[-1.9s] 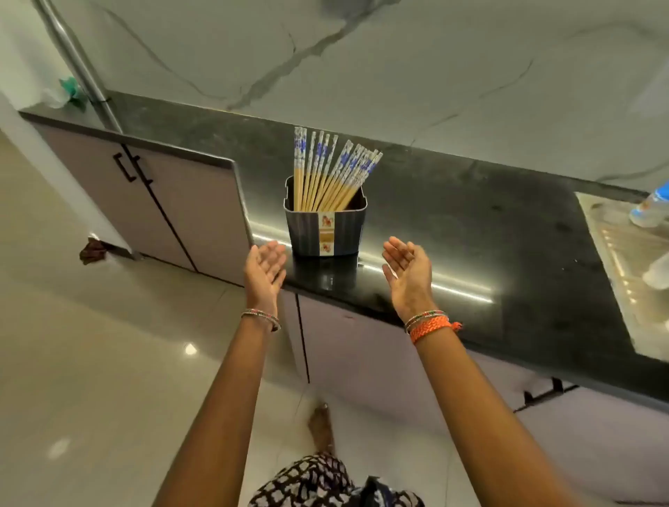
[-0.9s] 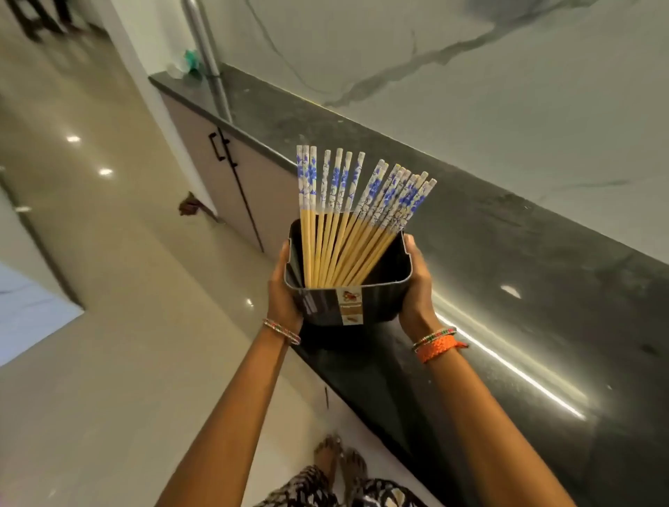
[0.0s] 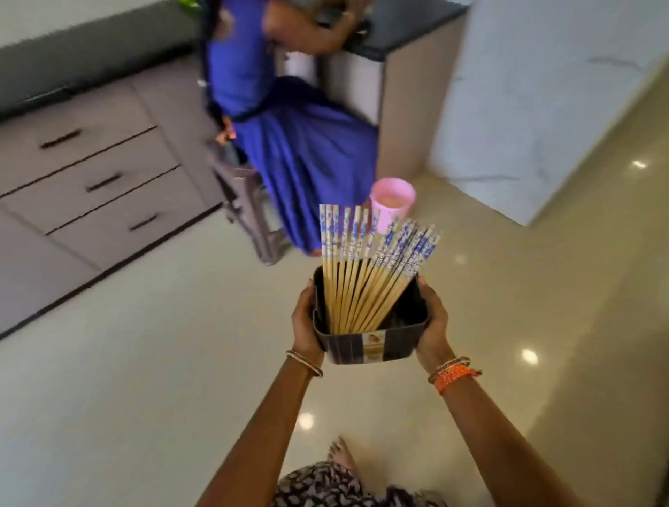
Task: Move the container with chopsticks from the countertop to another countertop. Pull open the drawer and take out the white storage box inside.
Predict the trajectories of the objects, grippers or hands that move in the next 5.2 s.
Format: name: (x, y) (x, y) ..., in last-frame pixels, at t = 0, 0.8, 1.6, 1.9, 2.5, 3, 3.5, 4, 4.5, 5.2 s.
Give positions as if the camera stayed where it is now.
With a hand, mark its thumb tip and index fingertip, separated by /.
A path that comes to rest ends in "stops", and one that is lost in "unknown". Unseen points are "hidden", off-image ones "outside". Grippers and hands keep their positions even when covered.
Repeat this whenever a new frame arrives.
dark ribbed chopstick container: (370, 335) (136, 195) (33, 96) (19, 73) (16, 69) (8, 61) stops
kitchen drawer with black handle: (63, 139) (63, 139) (63, 139) (63, 139) (63, 139) (63, 139) (68, 136) (68, 134) (62, 136) (80, 165)
left hand: (312, 285)/(335, 276) (55, 177)/(76, 169) outside outside outside outside outside (25, 117)/(27, 111) (41, 135)/(49, 133) (67, 177)/(74, 173)
right hand: (415, 282)/(393, 280) (139, 142)/(125, 150) (33, 51)/(22, 60) (25, 36)/(11, 39) (21, 37)/(10, 39) (19, 37)/(18, 37) (55, 134)/(61, 141) (62, 144)/(68, 147) (60, 119)/(62, 117) (87, 166)/(94, 170)

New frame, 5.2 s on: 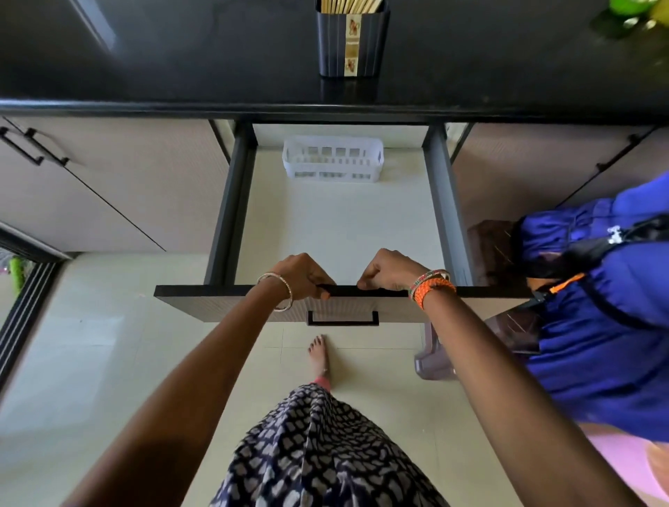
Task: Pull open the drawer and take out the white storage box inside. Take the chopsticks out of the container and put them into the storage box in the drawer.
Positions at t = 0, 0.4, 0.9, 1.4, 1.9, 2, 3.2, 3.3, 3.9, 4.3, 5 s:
kitchen drawer with black handle: (339, 230) (344, 249) stops
white slotted storage box: (333, 159) (333, 159) (331, 148) (340, 187) (344, 237) (343, 241) hidden hidden hidden (344, 251) (344, 251)
blue-patterned wooden chopsticks: hidden hidden hidden hidden hidden hidden outside outside outside outside (353, 230)
left hand: (326, 295)/(335, 285) (326, 281)/(331, 280) (298, 172)/(297, 150) (295, 204)/(301, 206) (295, 254)/(300, 253) (293, 257)/(299, 257) (325, 26)/outside (325, 35)/outside (327, 34)/outside (328, 3)/outside (290, 238)/(287, 220)
right hand: (357, 286)/(358, 284) (361, 279)/(371, 289) (362, 168)/(357, 160) (384, 203)/(376, 206) (383, 251)/(379, 253) (384, 256)/(380, 258) outside outside outside outside (380, 229)/(375, 235)

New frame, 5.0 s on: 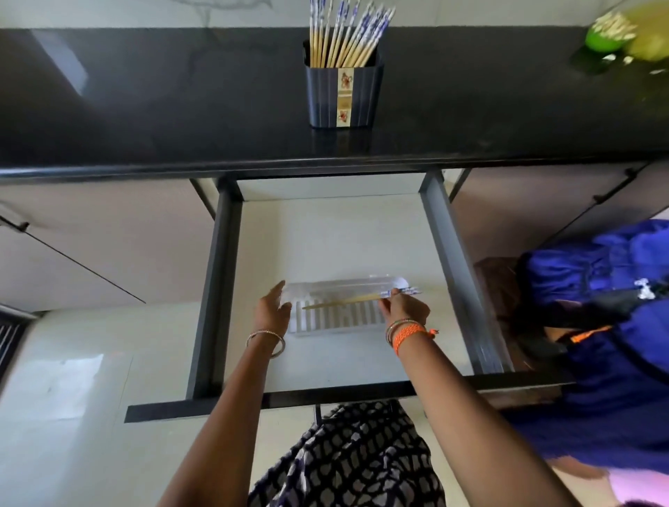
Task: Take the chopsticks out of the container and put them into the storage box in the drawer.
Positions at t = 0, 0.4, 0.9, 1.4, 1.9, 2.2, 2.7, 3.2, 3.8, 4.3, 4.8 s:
white slotted storage box: (346, 306) (345, 305) (346, 305) (346, 306) (344, 304) (344, 304) (343, 303) (345, 300) (357, 287) stops
blue-patterned wooden chopsticks: (361, 299) (349, 289) (347, 296) (345, 295) (343, 295) (343, 295) (341, 296) (341, 295) (343, 293) (343, 293) hidden
left hand: (288, 308)/(283, 285) (288, 311)/(284, 295) (286, 308)/(295, 302) (286, 310)/(290, 296) (285, 311)/(289, 295) (286, 309)/(288, 295) (288, 306)/(289, 296) (288, 305)/(289, 297) (295, 196)/(284, 171) (317, 59)/(314, 38) (314, 62)/(319, 62)
right hand: (388, 290)/(384, 299) (375, 282)/(382, 280) (379, 294)/(393, 288) (372, 293)/(371, 284) (372, 293)/(379, 281) (374, 287)/(391, 288) (365, 295)/(375, 288) (361, 300)/(361, 290) (384, 192)/(372, 191) (380, 26)/(381, 45) (375, 26)/(375, 43)

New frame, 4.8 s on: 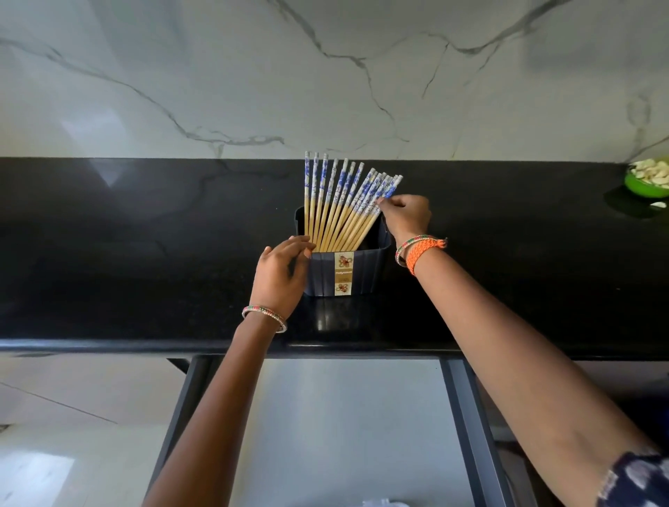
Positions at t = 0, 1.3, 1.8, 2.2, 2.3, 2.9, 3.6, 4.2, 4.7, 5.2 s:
white slotted storage box: (383, 504) (383, 504) outside outside outside outside outside outside outside outside
blue-patterned wooden chopsticks: (371, 220) outside outside outside outside outside hidden hidden hidden hidden
blue-patterned wooden chopsticks: hidden hidden hidden hidden hidden hidden (367, 222) (415, 178) (388, 385) outside
left hand: (305, 250)/(313, 244) outside outside outside outside (290, 339)/(296, 317) (307, 261)/(317, 247) (300, 257)/(309, 239) (228, 459)/(240, 439) outside
right hand: (382, 199)/(382, 212) outside unknown

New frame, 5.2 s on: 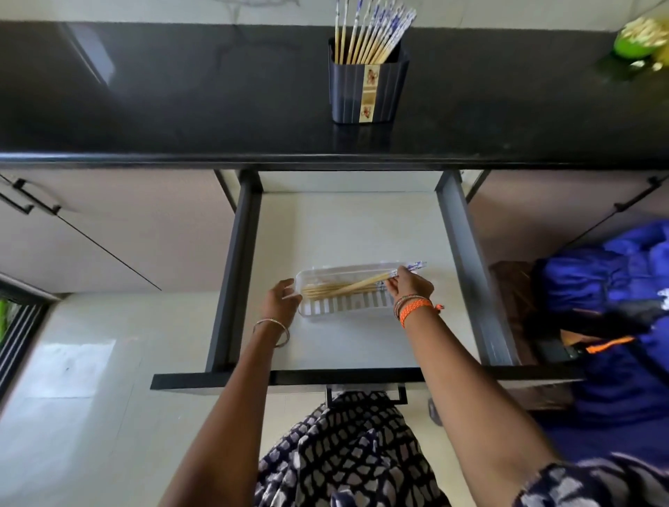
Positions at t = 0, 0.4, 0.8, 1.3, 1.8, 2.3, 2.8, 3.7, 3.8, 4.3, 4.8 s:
blue-patterned wooden chopsticks: (374, 280) (364, 289) (361, 291) (355, 293) (350, 292) hidden hidden hidden hidden hidden hidden
blue-patterned wooden chopsticks: hidden hidden hidden hidden hidden hidden (387, 46) (424, 154) (404, 223) (370, 286) (364, 287)
left hand: (297, 300)/(294, 285) (302, 311)/(295, 294) (302, 314)/(295, 295) (304, 312)/(296, 294) (300, 308)/(293, 289) (332, 73)/(338, 53) (341, 69)/(345, 61) (315, 190)/(313, 181) (306, 239)/(302, 231) (295, 294)/(303, 307) (295, 291)/(301, 309)
right hand: (395, 271)/(392, 273) (390, 283)/(400, 279) (389, 285)/(397, 285) (381, 272)/(376, 278) (380, 274)/(380, 271) (431, 55)/(424, 44) (399, 20)/(401, 36) (487, 158)/(483, 165) (463, 220)/(469, 223) (401, 273)/(399, 275) (397, 281)/(398, 284)

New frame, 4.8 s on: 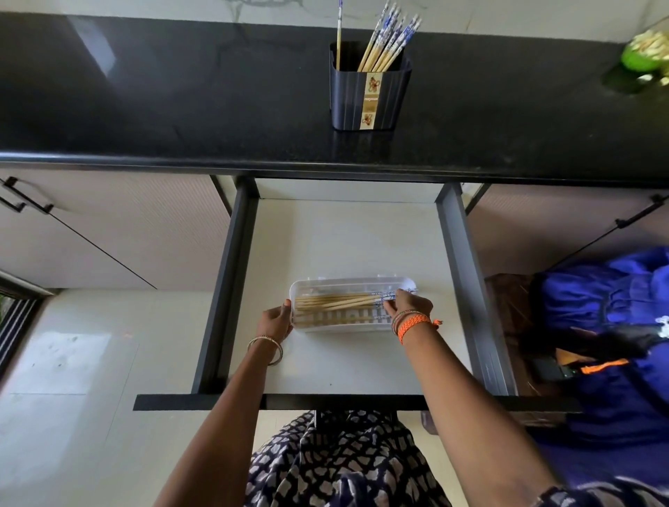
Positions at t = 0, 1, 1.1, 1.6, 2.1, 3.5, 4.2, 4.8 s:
blue-patterned wooden chopsticks: hidden hidden hidden hidden (396, 50) (355, 299) (354, 311) (348, 312)
left hand: (289, 302)/(293, 320) (285, 292)/(289, 288) (294, 263)/(294, 251) (356, 75)/(354, 38) (354, 82)/(355, 46) (289, 309)/(283, 304) (297, 324)/(291, 309) (297, 324)/(291, 310)
right hand: (392, 296)/(393, 298) (388, 275)/(376, 270) (391, 248)/(380, 240) (430, 38)/(425, 52) (410, 22)/(408, 32) (403, 292)/(401, 291) (388, 297)/(383, 292) (359, 322)/(353, 324)

